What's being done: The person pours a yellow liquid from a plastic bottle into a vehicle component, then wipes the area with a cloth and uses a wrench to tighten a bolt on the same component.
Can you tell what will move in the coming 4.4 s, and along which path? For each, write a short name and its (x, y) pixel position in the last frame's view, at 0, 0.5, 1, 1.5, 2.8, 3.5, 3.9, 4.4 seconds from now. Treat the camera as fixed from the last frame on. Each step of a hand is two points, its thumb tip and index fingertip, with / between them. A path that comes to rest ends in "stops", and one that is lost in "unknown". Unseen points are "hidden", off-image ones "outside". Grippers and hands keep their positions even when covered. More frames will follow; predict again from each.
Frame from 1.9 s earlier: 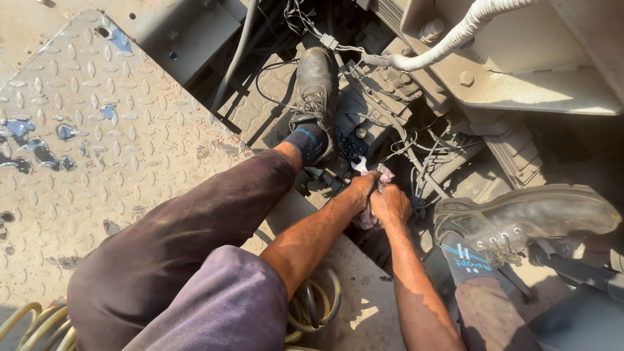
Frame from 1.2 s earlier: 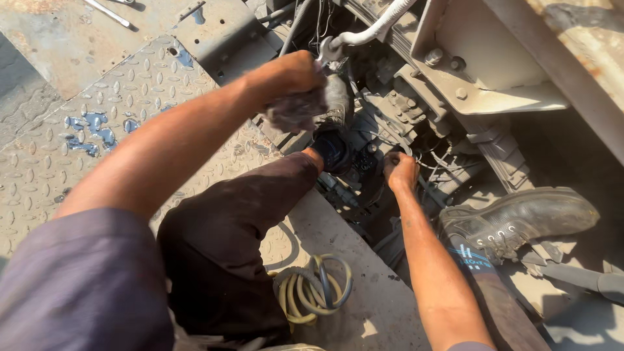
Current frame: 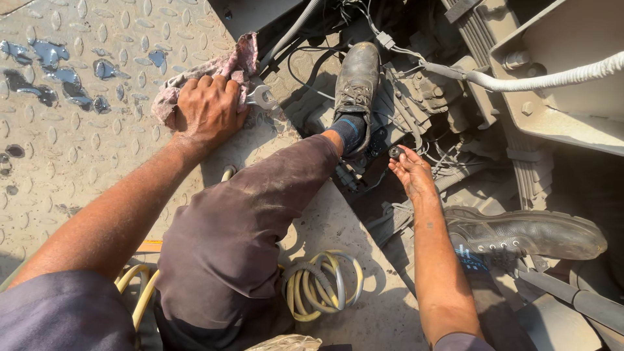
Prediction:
silver open-ended wrench: (226, 101) (235, 106) (237, 107) (236, 108) (238, 115) (237, 114) stops
stained pink cloth: (207, 78) (213, 79) (216, 81) (217, 81) (216, 90) (214, 89) stops
left hand: (242, 100)/(227, 93) (249, 107)/(233, 95) (253, 110)/(235, 96) (252, 110)/(237, 96) (252, 114)/(235, 103) stops
right hand: (401, 155)/(398, 148) (385, 159)/(391, 146) (387, 161)/(393, 147) (386, 156)/(398, 153) (393, 146)/(400, 166) (395, 146)/(402, 158) (389, 153)/(400, 165) (388, 154)/(399, 154)

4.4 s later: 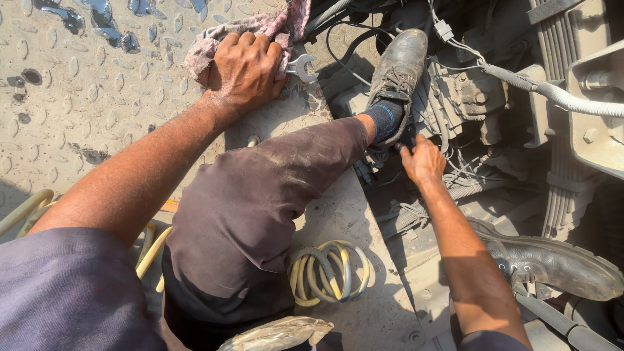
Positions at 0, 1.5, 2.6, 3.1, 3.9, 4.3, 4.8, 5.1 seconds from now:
silver open-ended wrench: (266, 69) (264, 61) (266, 57) (276, 49) (280, 39) (297, 47) (522, 88) (616, 235)
stained pink cloth: (248, 33) (252, 24) (252, 22) (267, 17) (272, 6) (286, 17) (444, 150) (476, 272)
left hand: (280, 73)/(267, 54) (278, 66)/(268, 46) (277, 64)/(267, 48) (287, 63)/(280, 44) (289, 54)/(284, 36) (313, 65)/(310, 39) (533, 118)/(536, 91) outside
right hand: (403, 147)/(413, 150) (394, 155)/(405, 150) (390, 155)/(393, 155) (392, 149)/(404, 150) (398, 142)/(406, 155) (421, 147)/(426, 154) (501, 219)/(545, 182) (596, 272)/(558, 226)

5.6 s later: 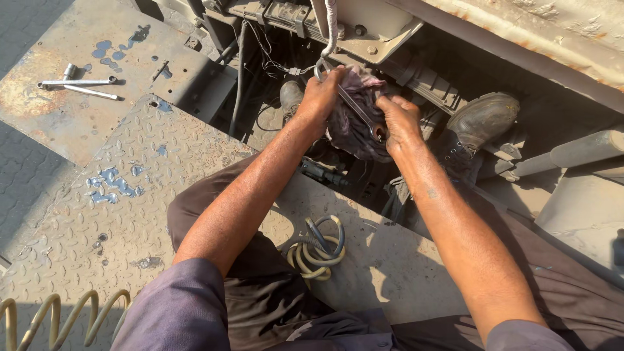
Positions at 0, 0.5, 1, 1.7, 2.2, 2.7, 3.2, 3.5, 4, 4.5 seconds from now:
silver open-ended wrench: (349, 99) (209, 97) (194, 183) (216, 180) (217, 187) (216, 187) (214, 187) (215, 188) (222, 187) (218, 182)
stained pink cloth: (358, 115) (367, 125) (352, 159) (361, 168) (361, 169) (363, 185) (371, 176) (381, 162) (369, 192) (369, 174)
left hand: (337, 66)/(349, 72) (217, 72)/(227, 90) (319, 159)/(315, 159) (327, 159)/(321, 159) (328, 161)/(324, 162) (326, 161)/(323, 163) (325, 164)/(324, 161) (327, 164)/(326, 157) (324, 162)/(322, 161) (332, 156)/(331, 153)
right hand: (379, 99)/(380, 99) (374, 125)/(379, 122) (346, 152)/(343, 147) (348, 151)/(351, 150) (347, 162)/(352, 161) (357, 179)/(357, 179) (361, 179)/(363, 179) (387, 145)/(388, 147) (366, 184)/(371, 184) (367, 169)/(367, 171)

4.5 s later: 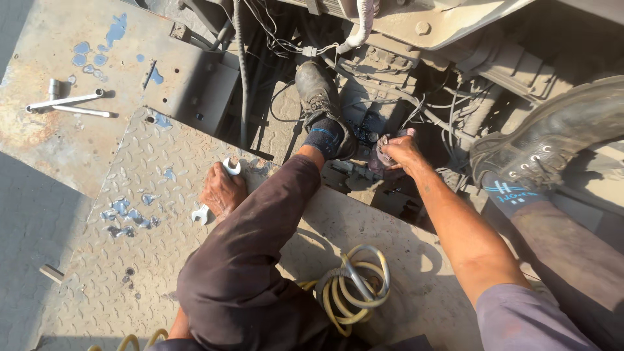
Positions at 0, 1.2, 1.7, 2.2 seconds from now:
silver open-ended wrench: (215, 190) (144, 280) (158, 284) (205, 289)
left hand: (342, 139)/(340, 133) (136, 269)/(126, 262) (160, 274)/(128, 277) (203, 283)/(176, 285)

